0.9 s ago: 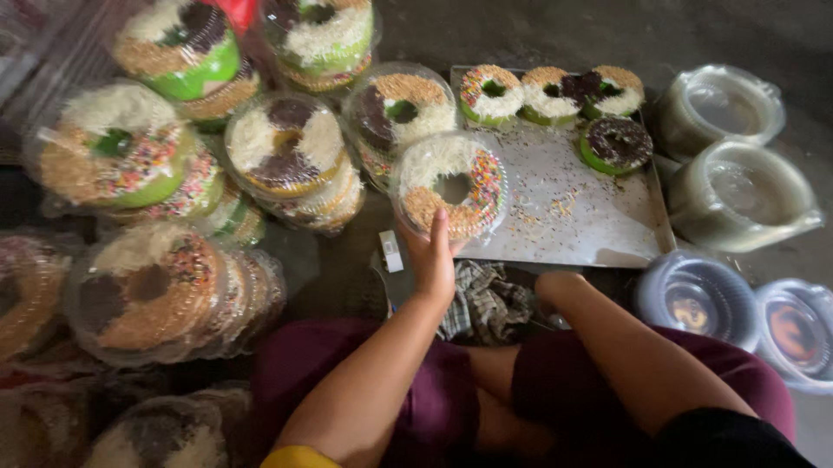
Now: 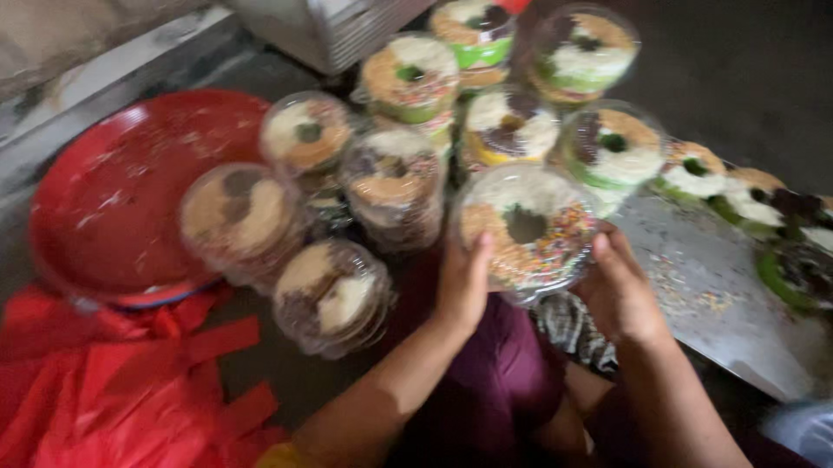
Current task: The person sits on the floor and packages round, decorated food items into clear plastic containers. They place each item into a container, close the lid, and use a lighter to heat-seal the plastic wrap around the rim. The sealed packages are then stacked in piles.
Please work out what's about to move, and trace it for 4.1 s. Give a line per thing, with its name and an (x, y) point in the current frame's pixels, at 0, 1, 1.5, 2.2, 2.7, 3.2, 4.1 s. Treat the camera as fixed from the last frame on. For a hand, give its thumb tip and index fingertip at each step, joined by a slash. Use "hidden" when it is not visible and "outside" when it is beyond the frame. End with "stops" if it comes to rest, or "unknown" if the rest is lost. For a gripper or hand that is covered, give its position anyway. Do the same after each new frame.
sprinkled ring cake in clear plastic container: (525, 229) (325, 284) (315, 287) hidden hidden hidden hidden
left hand: (485, 236)/(465, 201) (279, 298)/(288, 288) (290, 300)/(272, 258) (702, 214)/(722, 211) (665, 273)/(657, 236) (637, 215)/(654, 198) (619, 259)/(632, 266)
right hand: (604, 238)/(578, 219) (375, 285)/(376, 267) (453, 275)/(453, 235) (735, 264)/(733, 225) (733, 267)/(707, 227) (594, 319)/(599, 316) (655, 202)/(694, 171)

